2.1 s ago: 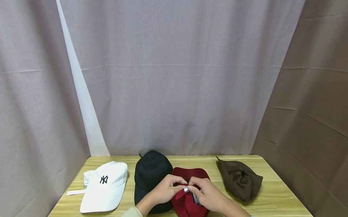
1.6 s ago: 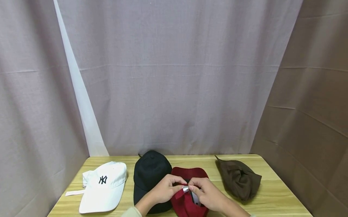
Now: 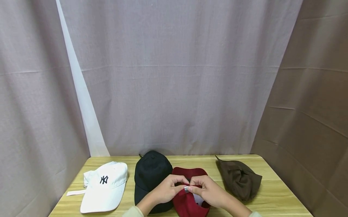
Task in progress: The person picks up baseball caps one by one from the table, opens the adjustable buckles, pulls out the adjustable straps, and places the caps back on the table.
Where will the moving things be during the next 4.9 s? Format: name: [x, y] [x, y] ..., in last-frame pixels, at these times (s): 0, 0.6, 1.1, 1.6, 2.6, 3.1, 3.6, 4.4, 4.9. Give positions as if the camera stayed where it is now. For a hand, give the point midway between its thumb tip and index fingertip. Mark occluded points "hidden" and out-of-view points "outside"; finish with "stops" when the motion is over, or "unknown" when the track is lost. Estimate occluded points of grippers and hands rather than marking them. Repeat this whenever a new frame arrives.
left hand: [195, 187] [193, 187] [193, 187] [193, 187] [193, 186] [194, 187] [194, 187] [182, 177] [183, 180]
right hand: [196, 190] [196, 190] [194, 190] [194, 191] [195, 189] [195, 190] [196, 190] [200, 186] [202, 185]

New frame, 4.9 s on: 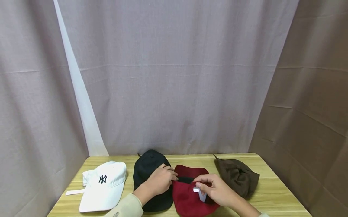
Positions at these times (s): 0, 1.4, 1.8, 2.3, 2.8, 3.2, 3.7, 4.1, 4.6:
red baseball cap: [194, 191] [196, 178] stops
brown baseball cap: [238, 178] [238, 178] [238, 178] [237, 178] [236, 178] [235, 178] [235, 178] [234, 178] [223, 162]
left hand: [181, 179] [189, 170] [189, 168] [189, 171] [186, 174] [183, 175] [182, 177] [180, 176] [174, 174]
right hand: [200, 183] [236, 156] [228, 160] [233, 166] [233, 178] [235, 179] [235, 176] [236, 171] [232, 157]

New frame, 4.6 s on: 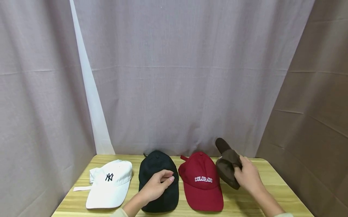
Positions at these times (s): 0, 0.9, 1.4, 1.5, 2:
brown baseball cap: [229, 166] [180, 169] [180, 172] [179, 173] [179, 175]
left hand: [180, 175] [176, 169] [180, 163] [184, 165] [188, 173]
right hand: [239, 161] [191, 169] [187, 173] stops

